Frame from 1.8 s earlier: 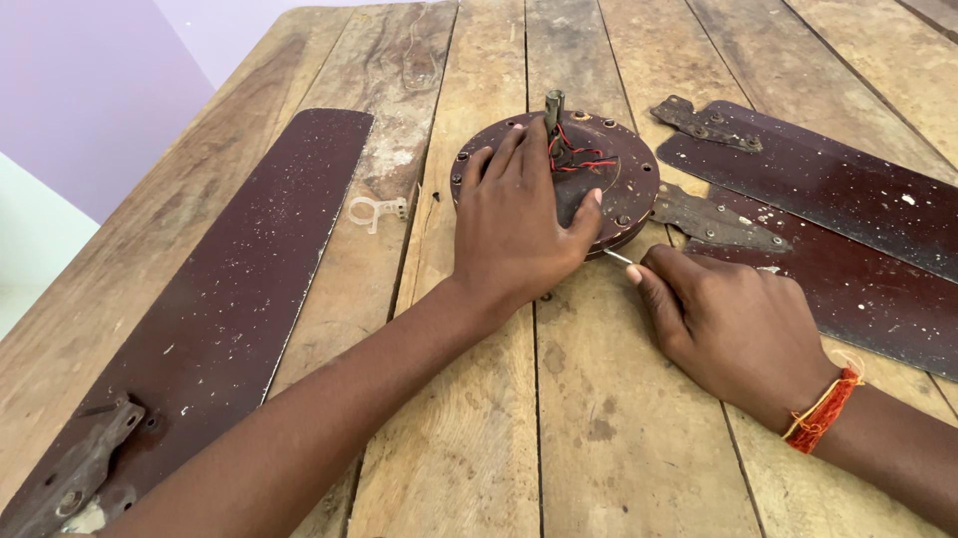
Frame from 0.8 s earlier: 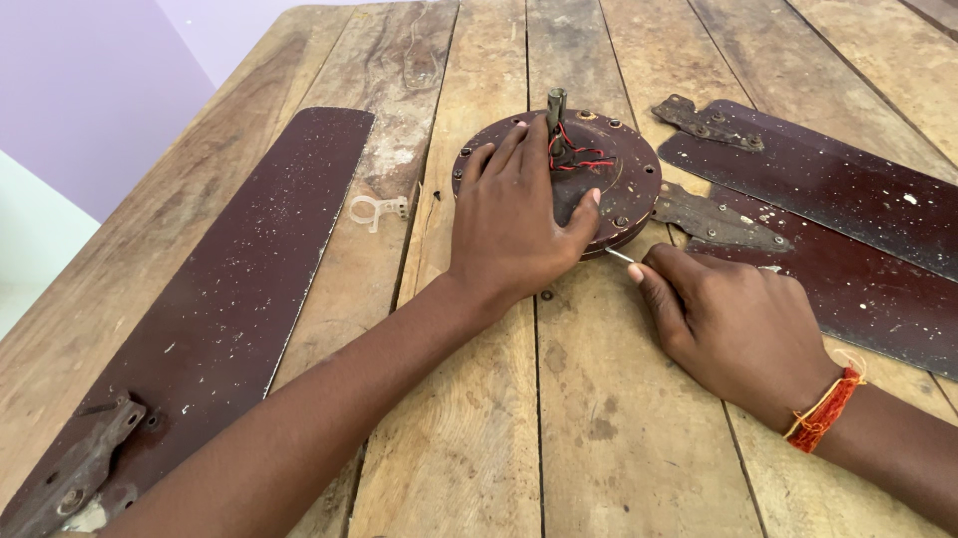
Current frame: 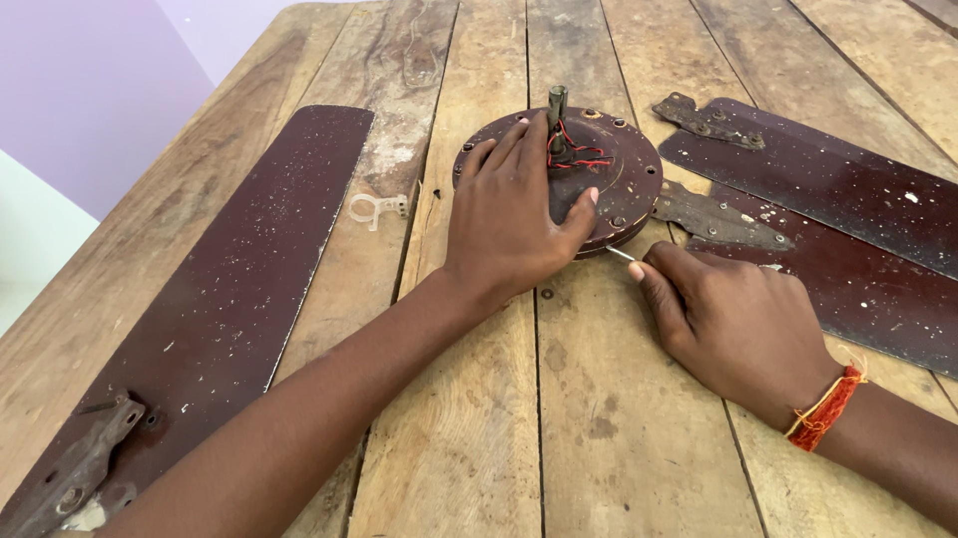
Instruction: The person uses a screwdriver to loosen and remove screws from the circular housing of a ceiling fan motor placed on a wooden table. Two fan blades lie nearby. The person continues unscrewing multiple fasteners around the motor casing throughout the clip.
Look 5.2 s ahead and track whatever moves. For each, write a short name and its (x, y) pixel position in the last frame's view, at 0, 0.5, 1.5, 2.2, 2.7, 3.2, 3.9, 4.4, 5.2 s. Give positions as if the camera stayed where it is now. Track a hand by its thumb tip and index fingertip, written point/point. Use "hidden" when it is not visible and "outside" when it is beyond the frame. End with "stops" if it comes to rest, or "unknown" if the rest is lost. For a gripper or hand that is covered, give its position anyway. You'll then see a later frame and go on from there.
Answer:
left hand: (586, 200)/(529, 113) (585, 200)/(529, 115) (605, 199)/(531, 112) (598, 201)/(532, 113) (599, 201)/(537, 113) (598, 201)/(541, 111) (595, 201)/(543, 111) stops

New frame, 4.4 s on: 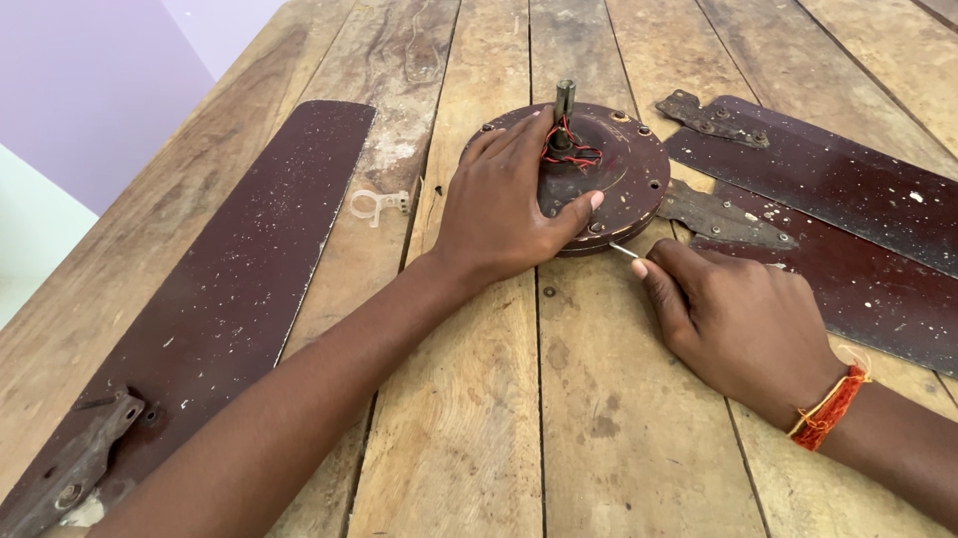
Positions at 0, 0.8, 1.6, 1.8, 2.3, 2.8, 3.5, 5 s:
left hand: (593, 201)/(543, 108) (591, 203)/(546, 107) (593, 183)/(542, 104) (622, 199)/(535, 103) (609, 200)/(537, 94) (596, 200)/(542, 93) stops

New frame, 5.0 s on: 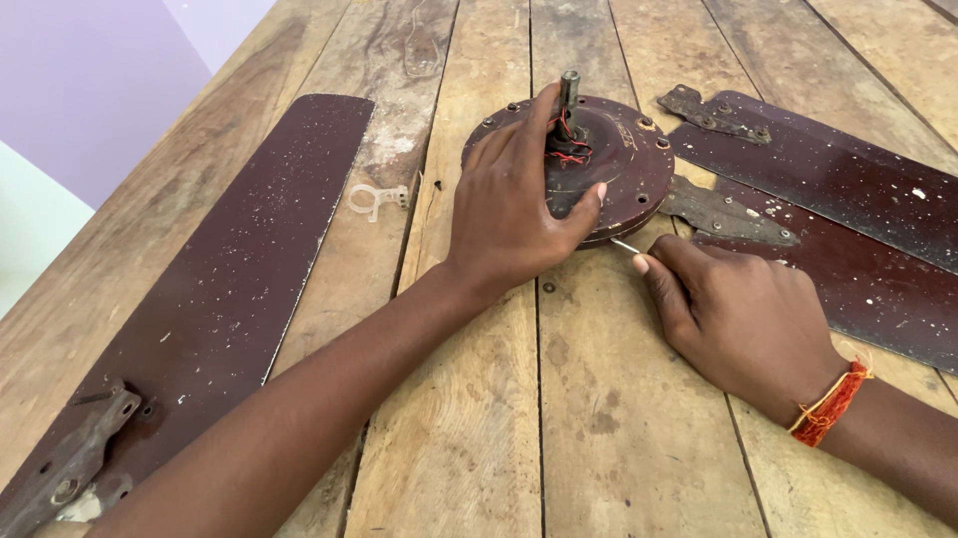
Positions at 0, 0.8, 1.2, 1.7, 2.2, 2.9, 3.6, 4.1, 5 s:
round maroon fan motor housing: (567, 167) (567, 166) (565, 167) (566, 167) (565, 163) (565, 181) (571, 188) stops
screwdriver with dark handle: (635, 251) (637, 248) (657, 229) (650, 229) (666, 202) (713, 200) (720, 203) (676, 209) (631, 278)
left hand: (595, 193)/(546, 79) (593, 191)/(547, 80) (589, 184)/(547, 90) (555, 169)/(539, 111) (514, 121)/(494, 112) (497, 120)/(493, 133) (483, 122)/(498, 144) (488, 135)/(487, 148) (590, 162)/(551, 87)
right hand: (636, 267)/(665, 281) (639, 265)/(668, 281) (666, 244)/(681, 252) (663, 250)/(674, 246) (679, 220)/(665, 254) (722, 209)/(692, 258) (723, 217)/(701, 250) (677, 223)/(689, 233) (642, 294)/(657, 293)

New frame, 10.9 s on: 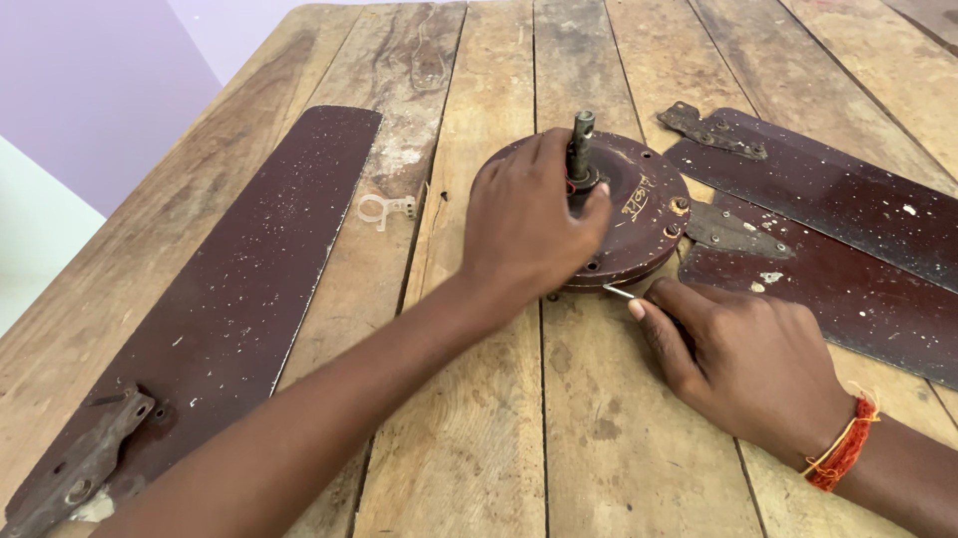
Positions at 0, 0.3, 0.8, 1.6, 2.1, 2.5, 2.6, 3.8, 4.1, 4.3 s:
left hand: (600, 194)/(561, 139) (614, 202)/(557, 133) (606, 200)/(559, 131) (589, 201)/(558, 132) (593, 203)/(560, 127) (617, 212)/(559, 128) (613, 209)/(559, 128) (593, 209)/(572, 138) stops

